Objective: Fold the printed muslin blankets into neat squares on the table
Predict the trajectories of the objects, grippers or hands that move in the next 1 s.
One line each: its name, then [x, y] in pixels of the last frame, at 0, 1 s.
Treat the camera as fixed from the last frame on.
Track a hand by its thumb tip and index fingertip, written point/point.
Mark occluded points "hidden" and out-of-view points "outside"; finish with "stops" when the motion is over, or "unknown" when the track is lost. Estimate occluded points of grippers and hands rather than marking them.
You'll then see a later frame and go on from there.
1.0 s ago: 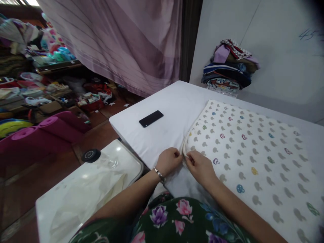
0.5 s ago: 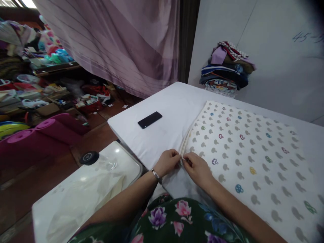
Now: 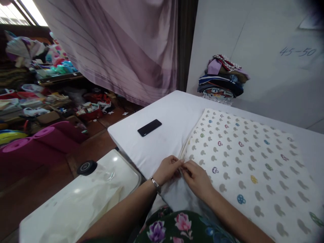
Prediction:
right hand: [184, 170]/[182, 173] [189, 157]/[189, 145]

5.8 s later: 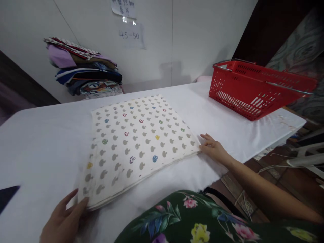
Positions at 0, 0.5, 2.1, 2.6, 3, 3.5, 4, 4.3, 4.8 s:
white mushroom-print muslin blanket: [136, 138] [137, 139] [138, 153] [135, 154] [131, 140] [140, 126] stops

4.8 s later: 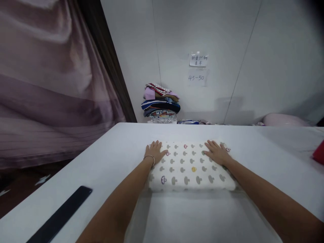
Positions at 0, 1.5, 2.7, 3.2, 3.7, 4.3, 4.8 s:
white mushroom-print muslin blanket: [190, 167] [219, 213] [218, 228] [221, 229] [222, 213] [212, 208] [197, 196]
left hand: [167, 151]/[161, 143] outside outside outside [158, 204]/[151, 194] [165, 187]/[158, 189] [158, 173]/[152, 175]

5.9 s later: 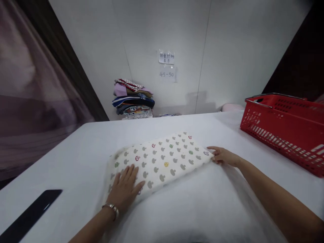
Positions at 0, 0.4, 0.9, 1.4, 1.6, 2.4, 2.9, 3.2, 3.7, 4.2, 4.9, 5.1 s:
white mushroom-print muslin blanket: [158, 162] [157, 165] [156, 165] [157, 167] [158, 168] [154, 162] [154, 157] [161, 157] [162, 161] [165, 161] [169, 159] [168, 159]
left hand: [141, 182]/[137, 168] [134, 182]/[128, 169] [130, 172]/[131, 164] [127, 156]/[121, 152] [121, 153]/[112, 151] [112, 155]/[112, 154] [187, 141]/[188, 132] [183, 138]/[185, 136] [183, 143]/[187, 141] [183, 138]/[186, 136] [188, 132]/[188, 127] [187, 131]/[189, 127]
right hand: [213, 159]/[207, 148] [193, 148]/[191, 139] [180, 146]/[180, 136] [182, 134]/[183, 130] [181, 135]/[184, 129] [190, 136]/[188, 124] [189, 138]/[186, 124] [192, 135]/[186, 126] [188, 139]/[185, 128] [190, 132]/[185, 129] [191, 128]/[188, 129] [191, 128]/[187, 128]

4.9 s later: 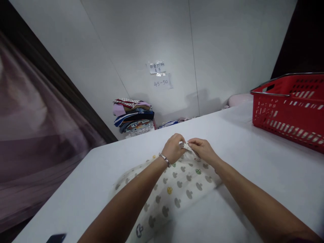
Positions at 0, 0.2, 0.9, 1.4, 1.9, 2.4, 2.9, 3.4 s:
white mushroom-print muslin blanket: [167, 189] [167, 189] [170, 186] [170, 186] [174, 186] [165, 194] [172, 187] [170, 190]
left hand: [186, 148]/[186, 143] [186, 148]/[187, 141] [184, 141]/[183, 138] [186, 138]/[185, 136] [192, 145]/[189, 139] [182, 158]/[180, 151] [152, 177]/[148, 168] [137, 182]/[131, 174]
right hand: [189, 145]/[186, 145] [189, 145]/[185, 144] [199, 157]/[196, 153] [216, 175]/[213, 171] [220, 174]/[218, 169] [193, 165]/[188, 152] [187, 156]/[187, 147] [179, 157]/[181, 148]

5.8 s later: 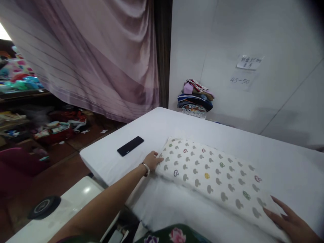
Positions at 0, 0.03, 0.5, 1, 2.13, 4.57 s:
white mushroom-print muslin blanket: [209, 175] [209, 175] [204, 173] [204, 171] [204, 168] [210, 157]
left hand: [162, 158]/[158, 155] [162, 158]/[158, 155] [182, 153]/[178, 143] [181, 148]/[174, 140] [177, 132]/[173, 132] [169, 141]/[168, 137]

